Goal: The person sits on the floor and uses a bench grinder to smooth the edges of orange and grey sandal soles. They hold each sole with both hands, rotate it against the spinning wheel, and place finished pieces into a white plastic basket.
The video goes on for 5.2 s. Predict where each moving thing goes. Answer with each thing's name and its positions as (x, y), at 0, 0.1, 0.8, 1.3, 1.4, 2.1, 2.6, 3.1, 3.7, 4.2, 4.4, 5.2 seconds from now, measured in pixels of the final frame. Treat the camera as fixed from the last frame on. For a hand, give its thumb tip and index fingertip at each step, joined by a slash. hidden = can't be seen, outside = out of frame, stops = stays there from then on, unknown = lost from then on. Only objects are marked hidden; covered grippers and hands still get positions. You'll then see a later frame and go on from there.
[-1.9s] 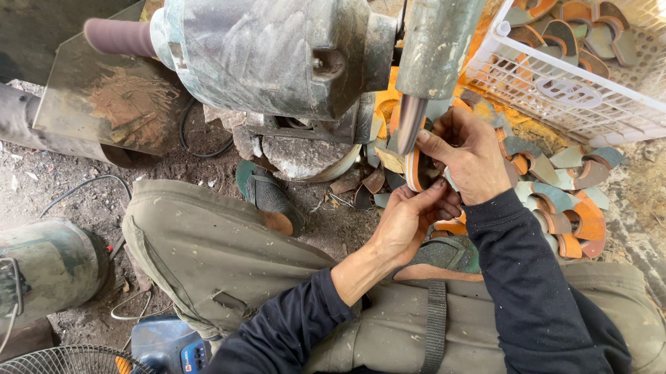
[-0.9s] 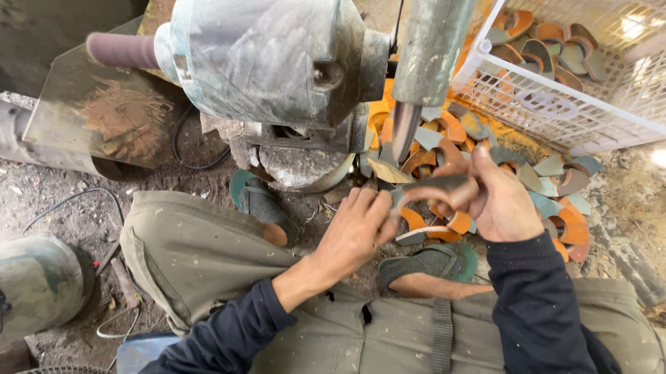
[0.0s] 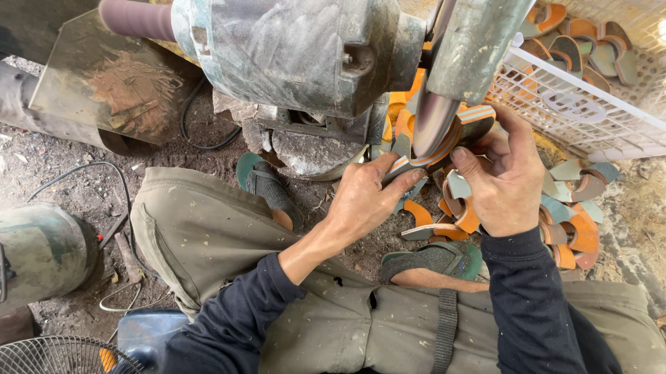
black and grey curved sole piece with orange edge: (442, 149) (442, 148) (442, 148) (440, 151) (439, 151) (433, 157) (428, 160) (427, 161) (426, 163) (429, 168) (431, 166) (446, 160)
left hand: (417, 175)/(404, 167) (417, 174)/(406, 165) (417, 171)/(405, 160) (413, 172)/(401, 169) (412, 172)/(400, 169) (411, 174)/(398, 169) (409, 174)/(393, 173) (407, 175)/(391, 166) (406, 177)/(390, 166) (395, 208)/(391, 176) (393, 205)/(393, 174) (408, 162)/(409, 161)
right hand: (455, 152)/(488, 107) (456, 151)/(489, 107) (454, 149)/(485, 109) (451, 151)/(481, 110) (450, 153)/(479, 112) (445, 150)/(472, 113) (441, 156)/(461, 126) (438, 161)/(458, 131) (435, 166)/(451, 142) (436, 182)/(441, 155) (441, 181)/(447, 153) (466, 155)/(484, 102)

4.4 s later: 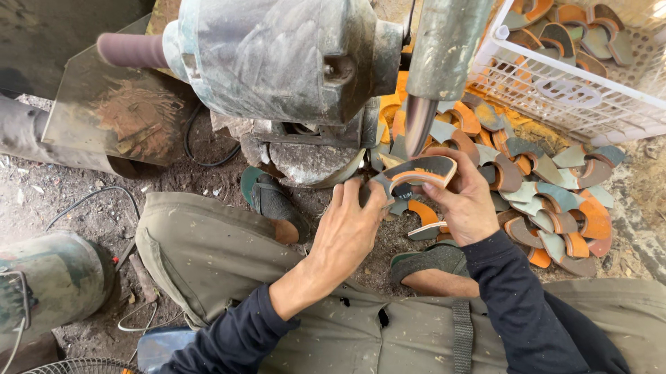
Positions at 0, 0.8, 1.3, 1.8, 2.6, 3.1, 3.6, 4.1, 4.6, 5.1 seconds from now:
black and grey curved sole piece with orange edge: (414, 169) (421, 165) (419, 161) (416, 161) (414, 165) (417, 167) (415, 169) (413, 172) (406, 184) (423, 186)
left hand: (380, 211)/(377, 181) (392, 168)/(394, 166) (389, 165)/(395, 167) (386, 165)/(385, 171) (381, 163)/(379, 171) (378, 164)/(374, 169) (377, 164)/(377, 169) (373, 166)/(372, 169) (370, 181)/(361, 166) (381, 182)/(380, 171)
right hand: (426, 183)/(430, 155) (443, 157)/(457, 104) (438, 151)/(455, 102) (432, 154)/(451, 106) (425, 163)/(452, 118) (425, 169)/(450, 131) (421, 175)/(448, 136) (416, 181)/(448, 144) (426, 194)/(446, 162) (460, 165)/(456, 158)

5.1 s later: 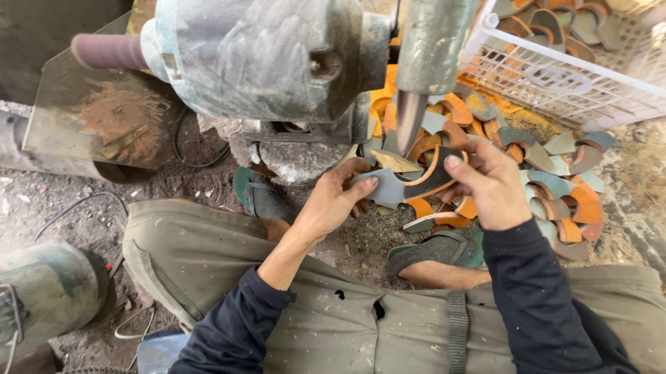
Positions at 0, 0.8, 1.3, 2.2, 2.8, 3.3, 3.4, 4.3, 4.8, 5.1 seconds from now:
black and grey curved sole piece with orange edge: (414, 185) (581, 21) stops
orange and grey curved sole piece: (435, 219) (428, 220) (410, 200) (447, 171) (448, 160) (451, 153) (449, 158) (441, 178) (435, 160) (431, 162)
left hand: (373, 180)/(372, 170) (384, 185)/(385, 188) (395, 200)/(387, 206) (456, 214)/(462, 210) (473, 199)/(480, 197) (471, 192)/(476, 184) (471, 197)/(476, 191) (437, 221)/(430, 204) (445, 191)/(421, 162) (465, 182)/(442, 159)
right hand: (451, 160)/(448, 153) (440, 227)/(432, 210) (437, 214)/(432, 198) (449, 156)/(437, 140) (433, 138)/(425, 123) (432, 129)/(423, 117) (431, 135)/(423, 122) (461, 158)/(448, 148) (437, 167)/(436, 130) (434, 159)/(427, 129)

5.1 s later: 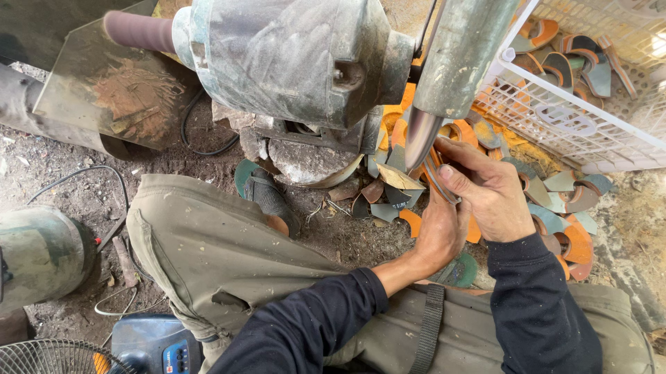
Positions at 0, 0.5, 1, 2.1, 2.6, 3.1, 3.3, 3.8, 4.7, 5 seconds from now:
orange and grey curved sole piece: (437, 177) (440, 175) (443, 179) (435, 185) (433, 179) (433, 173) (432, 172) (432, 169) (433, 171) (411, 184)
left hand: (468, 200)/(448, 175) (488, 208)/(473, 176) (485, 213)/(480, 203) (462, 229)/(459, 233) (452, 225)/(454, 226) (447, 217)/(451, 221) (444, 214)/(443, 224) (440, 203)/(441, 215) (381, 195)/(384, 168) (391, 196)/(373, 160)
right hand: (443, 173)/(440, 144) (451, 163)/(439, 144) (450, 160)/(441, 143) (449, 164)/(447, 143) (450, 160)/(451, 139) (449, 153)/(453, 135) (451, 150)/(454, 133) (451, 142)/(455, 126) (472, 177)/(465, 134) (441, 213)/(438, 193)

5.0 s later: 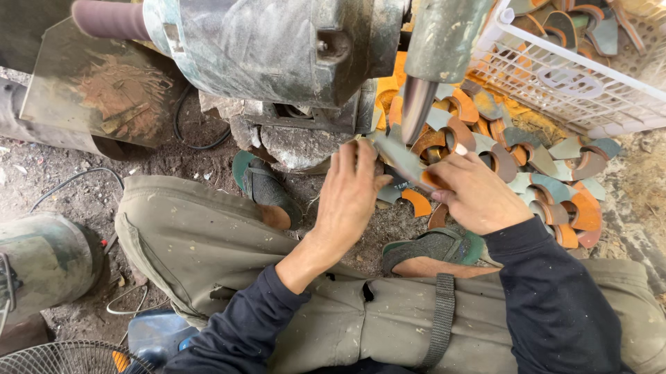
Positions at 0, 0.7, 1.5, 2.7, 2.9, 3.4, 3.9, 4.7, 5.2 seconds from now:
orange and grey curved sole piece: (406, 164) (440, 132) (446, 120) (455, 105) (452, 107) (436, 127) (432, 136) (429, 150) (452, 173)
left hand: (385, 178)/(364, 142) (431, 154)/(437, 157) (431, 146)/(437, 149) (434, 145)/(452, 150) (434, 147)/(454, 150) (436, 152)/(456, 151) (437, 161)/(458, 152) (439, 178)/(456, 172) (436, 234)/(434, 212)
right hand: (439, 193)/(434, 172) (478, 118)/(458, 120) (481, 109)/(462, 116) (466, 90)/(464, 103) (459, 90)/(460, 102) (445, 98)/(448, 99) (437, 108)/(442, 108) (429, 129)/(438, 125) (464, 153)/(446, 155)

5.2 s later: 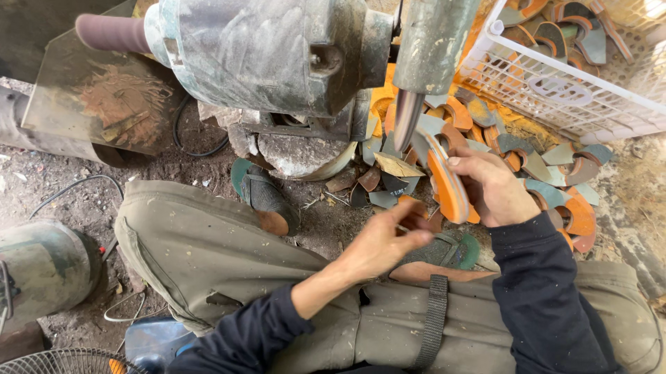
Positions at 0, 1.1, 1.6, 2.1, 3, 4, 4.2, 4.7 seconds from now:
orange and grey curved sole piece: (443, 179) (417, 150) (419, 147) (418, 148) (410, 151) (403, 157) (400, 161) (398, 165)
left hand: (428, 239)/(427, 217) (390, 177)/(381, 169) (392, 171)/(383, 163) (390, 171)/(381, 159) (386, 171)/(375, 161) (380, 175)/(367, 177) (378, 176)/(366, 172) (374, 182)/(363, 176)
right hand: (455, 159)/(437, 161) (427, 157)/(456, 106) (430, 150)/(457, 100) (428, 147)/(456, 99) (420, 150)/(446, 104) (413, 157)/(433, 119) (413, 160)/(431, 121) (408, 167)/(423, 135)

